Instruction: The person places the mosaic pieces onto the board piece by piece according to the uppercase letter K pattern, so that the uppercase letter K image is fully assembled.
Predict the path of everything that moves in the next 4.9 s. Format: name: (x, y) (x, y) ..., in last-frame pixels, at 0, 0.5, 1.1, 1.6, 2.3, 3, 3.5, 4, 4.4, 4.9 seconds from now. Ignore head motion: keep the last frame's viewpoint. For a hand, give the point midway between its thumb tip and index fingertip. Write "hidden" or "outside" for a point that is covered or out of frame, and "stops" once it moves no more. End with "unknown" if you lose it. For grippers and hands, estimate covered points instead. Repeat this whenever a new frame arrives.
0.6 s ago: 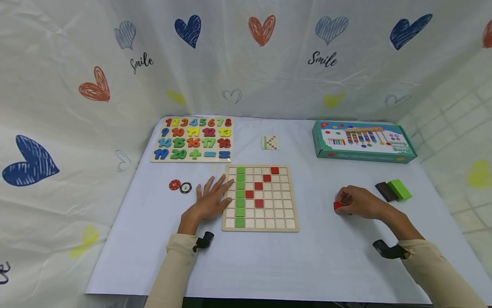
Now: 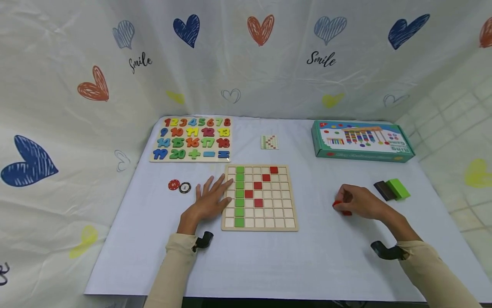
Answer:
red square mosaic tile: (337, 204) (314, 190) (269, 201) (268, 211) stops
red square mosaic tile: (347, 212) (347, 212) (347, 212) (347, 212) (347, 212) (346, 211) (346, 209) (347, 209) (325, 198) (285, 210)
right hand: (343, 205) (320, 191) (276, 202) (275, 212) (282, 205) (339, 208) (352, 214) (352, 212) (330, 201) (293, 211)

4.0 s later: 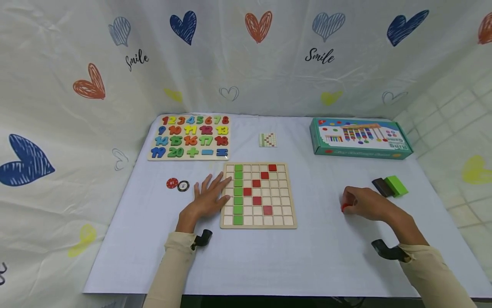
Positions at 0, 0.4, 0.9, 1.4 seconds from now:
red square mosaic tile: (345, 206) (323, 196) (284, 208) (279, 216)
right hand: (351, 209) (328, 198) (291, 209) (285, 218)

